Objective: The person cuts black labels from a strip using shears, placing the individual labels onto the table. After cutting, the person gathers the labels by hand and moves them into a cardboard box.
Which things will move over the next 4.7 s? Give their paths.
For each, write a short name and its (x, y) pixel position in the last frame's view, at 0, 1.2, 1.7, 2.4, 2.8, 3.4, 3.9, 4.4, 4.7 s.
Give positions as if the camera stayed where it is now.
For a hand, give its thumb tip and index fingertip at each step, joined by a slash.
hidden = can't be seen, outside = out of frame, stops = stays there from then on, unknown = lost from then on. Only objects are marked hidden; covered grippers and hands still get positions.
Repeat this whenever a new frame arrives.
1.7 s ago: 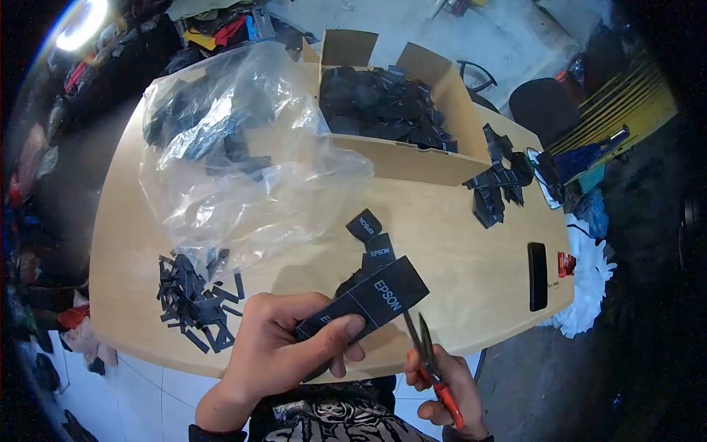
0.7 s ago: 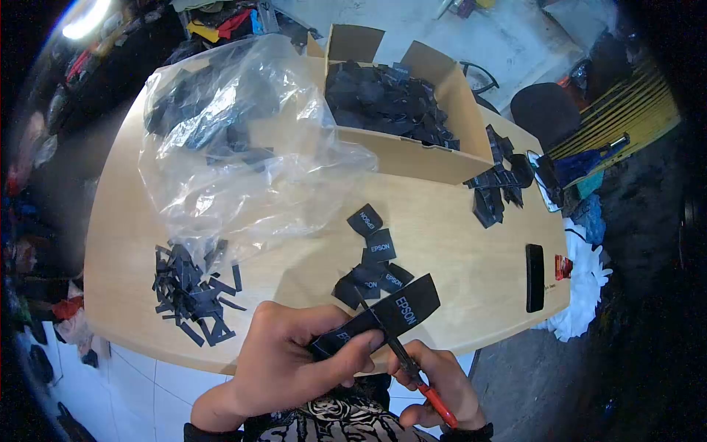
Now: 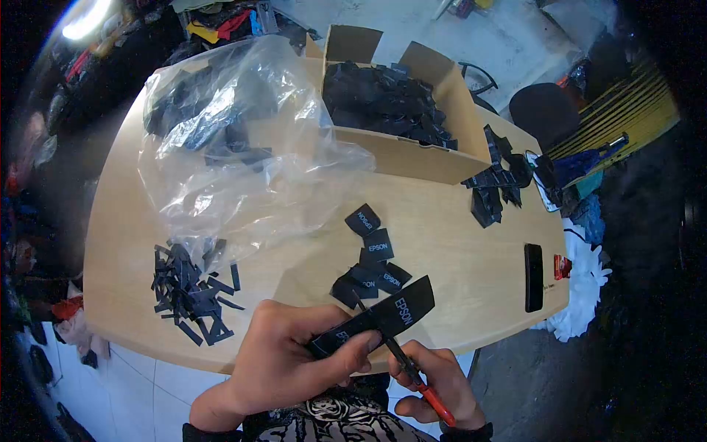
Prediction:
red-handled shears: (409, 368) (405, 368) (406, 364) (430, 330) (437, 330) (454, 342) (473, 335) (461, 320) (470, 302)
black EPSON label strip: (362, 323) (354, 329) (347, 326) (302, 282) (270, 302) (321, 324) (371, 340) (386, 343) (379, 332)
black cut label: hidden hidden (378, 307) (325, 289) (301, 281) (360, 261) (409, 289) (394, 256) (394, 256)
left hand: (367, 341)/(362, 343) (366, 344)/(364, 348) (373, 335)/(362, 344) (318, 277)/(323, 290) (288, 295)/(292, 301) (369, 259)/(365, 264) (411, 300)/(407, 306) (385, 357)/(385, 352) (376, 340)/(374, 351)
right hand: (383, 414)/(391, 364) (377, 402)/(388, 365) (380, 384)/(395, 368) (419, 345)/(413, 338) (416, 346)/(418, 334) (449, 360)/(430, 343) (446, 350)/(449, 331) (413, 335)/(432, 307) (424, 315)/(442, 291)

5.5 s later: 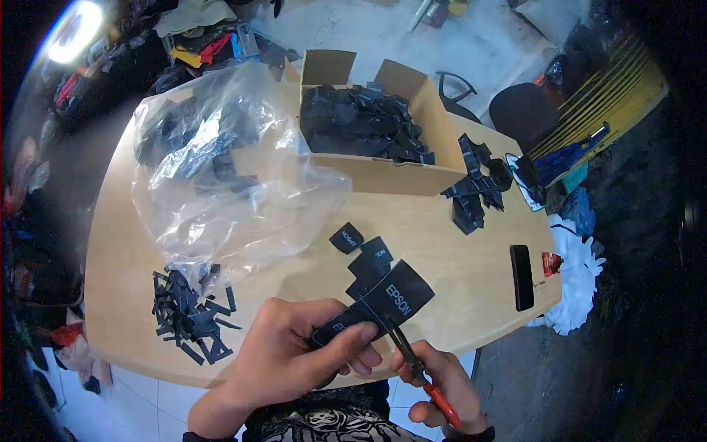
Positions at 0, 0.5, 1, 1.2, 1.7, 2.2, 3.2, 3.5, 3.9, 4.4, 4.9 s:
red-handled shears: (415, 365) (409, 367) (409, 366) (409, 367) (409, 369) (408, 371) (404, 368) (404, 369) (404, 369) (403, 368) (437, 331)
black EPSON label strip: (367, 313) (361, 324) (361, 322) (359, 323) (361, 327) (363, 326) (344, 329) (336, 334) (333, 333) (332, 331) (227, 347)
black cut label: hidden hidden hidden hidden hidden hidden hidden (371, 308) (365, 309) (319, 298) (275, 322)
left hand: (365, 330)/(368, 339) (361, 344)/(364, 346) (361, 345)/(365, 346) (359, 345)/(362, 347) (362, 346)/(365, 347) (362, 348)/(363, 353) (362, 343)/(359, 354) (360, 343)/(361, 352) (359, 340)/(360, 352) (359, 338)/(354, 349) (244, 354)/(238, 337)

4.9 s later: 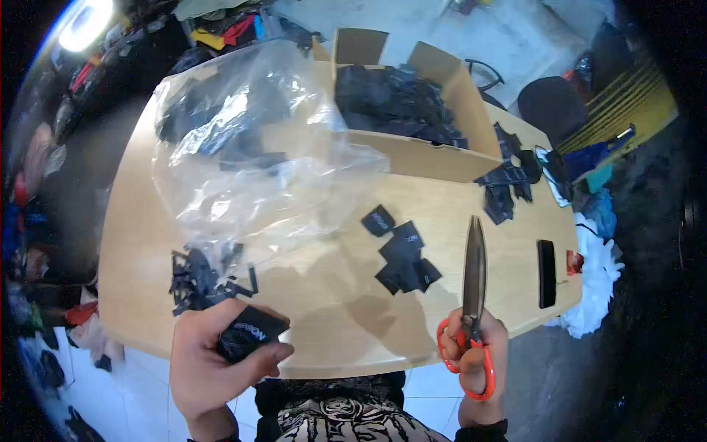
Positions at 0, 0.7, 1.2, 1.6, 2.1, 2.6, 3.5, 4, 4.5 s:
red-handled shears: (472, 324) (461, 332) (465, 335) (495, 336) (459, 332) (447, 307) (454, 345) (449, 347) (448, 349)
black EPSON label strip: (250, 334) (233, 350) (221, 361) (361, 290) (408, 353) (377, 338) (417, 286) (414, 289) (410, 288)
black cut label: (301, 307) (258, 325) (220, 292) (398, 231) (408, 270) stops
left hand: (268, 342)/(262, 323) (247, 327)/(255, 301) (252, 302)/(244, 267) (413, 256)/(420, 221) (417, 367)/(416, 284) (372, 350)/(370, 351) (424, 306)/(418, 313) (419, 315)/(408, 322) (414, 315)/(404, 323)
right hand: (461, 348)/(452, 333) (459, 357)/(446, 338) (470, 356)/(450, 339) (490, 348)/(474, 342) (410, 351)/(435, 323) (395, 328)/(419, 299) (427, 391)/(438, 341) (421, 404)/(431, 350) (420, 392)/(430, 350)

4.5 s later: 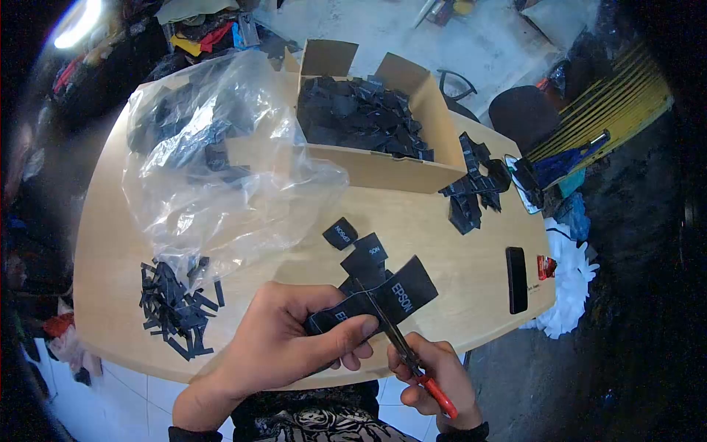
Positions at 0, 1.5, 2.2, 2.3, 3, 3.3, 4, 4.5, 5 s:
red-handled shears: (411, 359) (406, 358) (418, 353) (420, 354) (443, 335) (448, 344) (444, 322) (446, 325) (417, 370)
black EPSON label strip: (365, 302) (334, 314) (359, 300) (362, 300) hidden hidden (367, 353) (360, 328) (367, 307)
black cut label: hidden (372, 283) (312, 297) (310, 297) (264, 306) (327, 285) (338, 283) stops
left hand: (369, 329)/(361, 336) (363, 324)/(358, 332) (383, 315)/(374, 324) (387, 316)/(378, 325) (257, 332)/(263, 316) (325, 315)/(332, 300) (366, 369)/(365, 369) (350, 337)/(351, 338) (357, 323)/(357, 324)
right hand: (383, 402)/(393, 361) (377, 388)/(387, 348) (388, 369)/(409, 364) (391, 369)/(411, 364) (444, 349)/(429, 346) (441, 352)/(431, 353) (394, 339)/(414, 317) (421, 346)/(424, 318) (394, 417)/(397, 354)

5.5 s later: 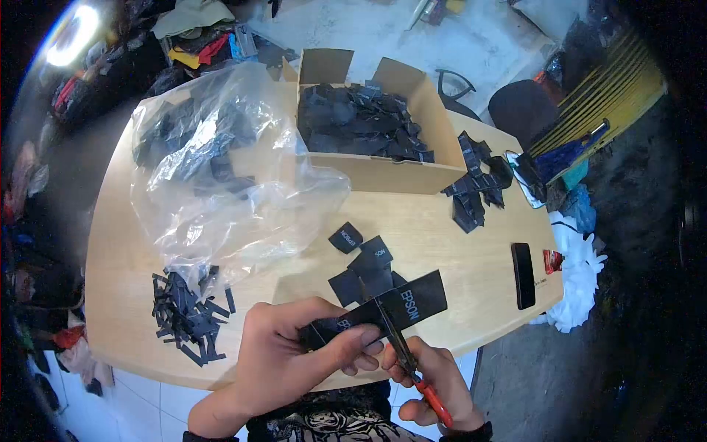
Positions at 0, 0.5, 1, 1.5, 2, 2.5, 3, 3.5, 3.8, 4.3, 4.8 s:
red-handled shears: (408, 362) (408, 362) (410, 365) (413, 364) (411, 362) (410, 356) (431, 340) (436, 338) (435, 351) (363, 349) (277, 347)
black EPSON label strip: (370, 313) (371, 312) (373, 316) (364, 319) (346, 317) (349, 304) (279, 293) (320, 332) (376, 366) (302, 354) (235, 395)
black cut label: hidden hidden hidden hidden (383, 287) (359, 293) (338, 298) (321, 301) (328, 307) stops
left hand: (363, 334)/(364, 330) (365, 333)/(365, 326) (369, 336)/(367, 334) (373, 336)/(373, 331) (372, 326)/(377, 321) (376, 311)/(376, 312) (299, 297)/(298, 297) (330, 334)/(332, 320) (389, 374)/(387, 367) (302, 356)/(301, 341) (252, 401)/(202, 326)
right hand: (383, 420)/(389, 359) (381, 414)/(390, 361) (376, 406)/(393, 366) (376, 398)/(390, 357) (374, 389)/(391, 356) (378, 370)/(397, 360) (411, 346)/(415, 347) (425, 350)/(424, 348) (388, 366)/(414, 345) (329, 377)/(345, 351) (253, 383)/(263, 349)

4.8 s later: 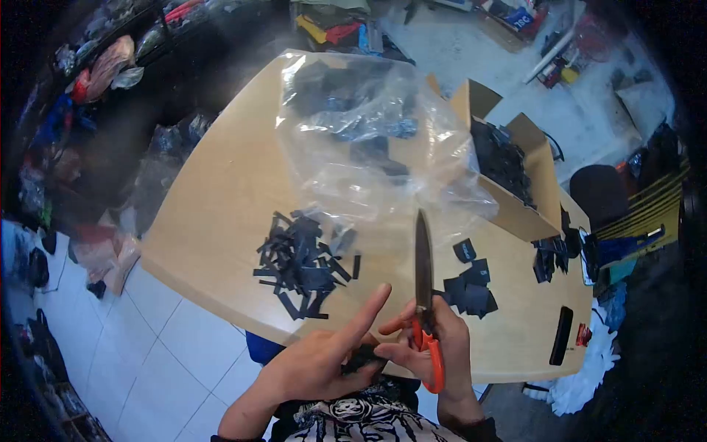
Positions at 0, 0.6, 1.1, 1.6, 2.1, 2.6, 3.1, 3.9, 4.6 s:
red-handled shears: (425, 318) (378, 293) (390, 292) (393, 290) (359, 339) (355, 339) (357, 339) stops
black EPSON label strip: (362, 356) (304, 306) (308, 310) (317, 304) (280, 281) (283, 292) stops
left hand: (375, 365)/(376, 280) (314, 315)/(314, 290) (318, 319)/(317, 306) (312, 308)/(314, 302) (282, 295)/(275, 280) (287, 307)/(279, 290) stops
right hand: (381, 348)/(408, 318) (331, 317)/(351, 293) (336, 316)/(360, 292) (345, 318)/(368, 292) (341, 394)/(343, 332) (336, 395)/(340, 332) (335, 394)/(341, 334) (329, 381)/(347, 340) (331, 361)/(349, 344)

